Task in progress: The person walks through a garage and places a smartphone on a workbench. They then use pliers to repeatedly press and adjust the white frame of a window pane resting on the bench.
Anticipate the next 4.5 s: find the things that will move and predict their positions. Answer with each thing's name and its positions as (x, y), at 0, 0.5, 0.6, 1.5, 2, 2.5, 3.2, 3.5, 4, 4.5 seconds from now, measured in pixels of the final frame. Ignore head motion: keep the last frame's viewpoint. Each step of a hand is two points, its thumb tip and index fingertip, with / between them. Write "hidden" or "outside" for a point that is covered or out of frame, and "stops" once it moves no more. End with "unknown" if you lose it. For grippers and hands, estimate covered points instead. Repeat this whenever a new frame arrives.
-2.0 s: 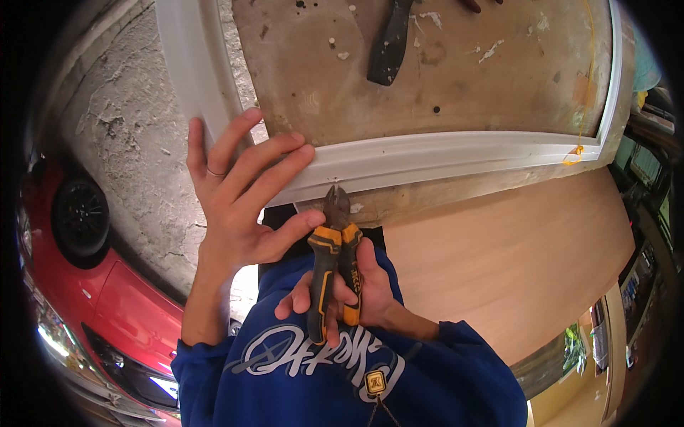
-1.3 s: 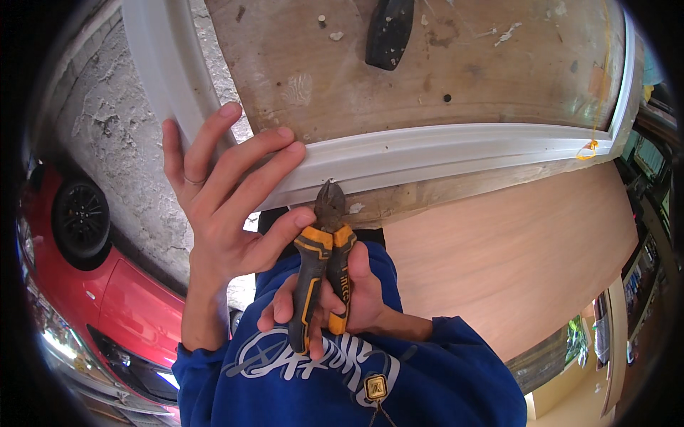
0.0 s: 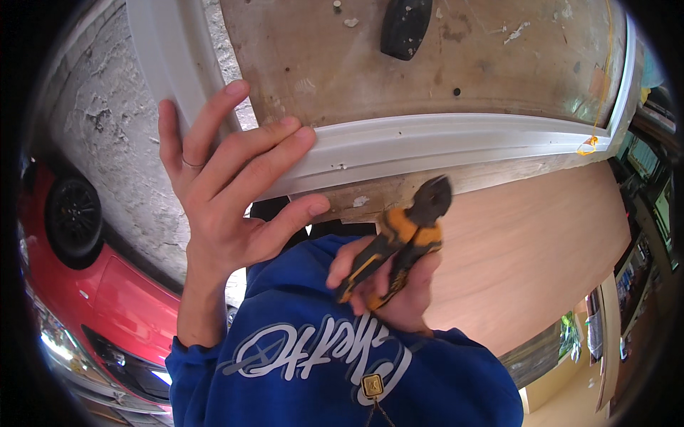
yellow and black cutting pliers: (406, 237) (408, 228) (406, 231) (407, 233) (377, 236) (378, 247) (381, 248) (378, 242) (372, 232) (368, 229)
left hand: (326, 199)/(303, 135) (327, 167)/(337, 160) (319, 153)/(330, 146) (298, 145)/(305, 126) (329, 193)/(310, 146) (337, 215)/(314, 150) (328, 192)/(322, 148) (328, 188)/(320, 149) (336, 195)/(314, 153) (333, 202)/(315, 150)
right hand: (442, 251)/(377, 291) (426, 265)/(376, 243) (416, 269)/(379, 251) (434, 260)/(384, 259) (416, 236)/(408, 300) (415, 234)/(412, 316) (428, 226)/(411, 324) (420, 221)/(404, 311) (408, 225)/(396, 281) (404, 224)/(383, 283)

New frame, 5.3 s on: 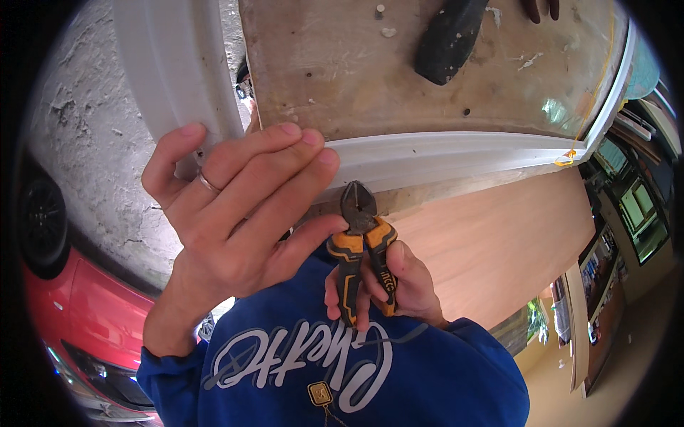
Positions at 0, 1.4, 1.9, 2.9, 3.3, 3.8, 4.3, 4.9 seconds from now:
yellow and black cutting pliers: (363, 246) (357, 240) (349, 232) (354, 235) (358, 240) (356, 233) (360, 240) (357, 233)
right hand: (405, 242)/(380, 301) (400, 246)/(362, 290) (389, 240)/(349, 271) (394, 240)/(352, 273) (400, 245)/(365, 285) (388, 246)/(343, 261) (406, 239)/(343, 266) (397, 238)/(358, 277)

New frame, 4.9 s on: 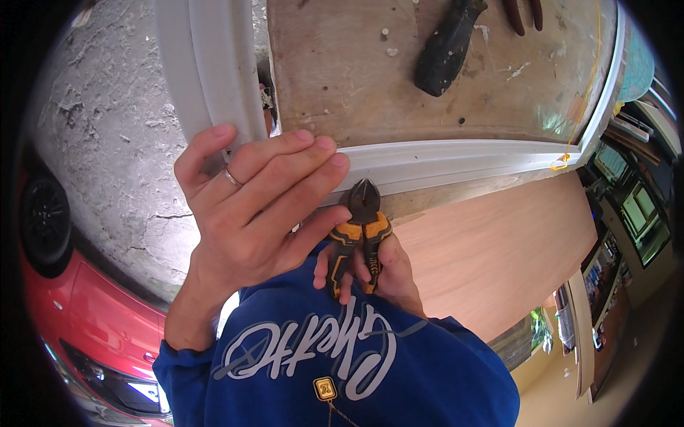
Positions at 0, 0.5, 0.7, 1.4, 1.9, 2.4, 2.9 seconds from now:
yellow and black cutting pliers: (360, 235) (367, 241) (371, 247) (499, 236) (502, 212) (505, 213) (507, 216)
right hand: (398, 237)/(361, 277) (413, 227)/(380, 296) (420, 225)/(391, 297) (509, 246)/(477, 240) (522, 211)/(491, 245) (530, 209)/(513, 253) (524, 203)/(522, 252)

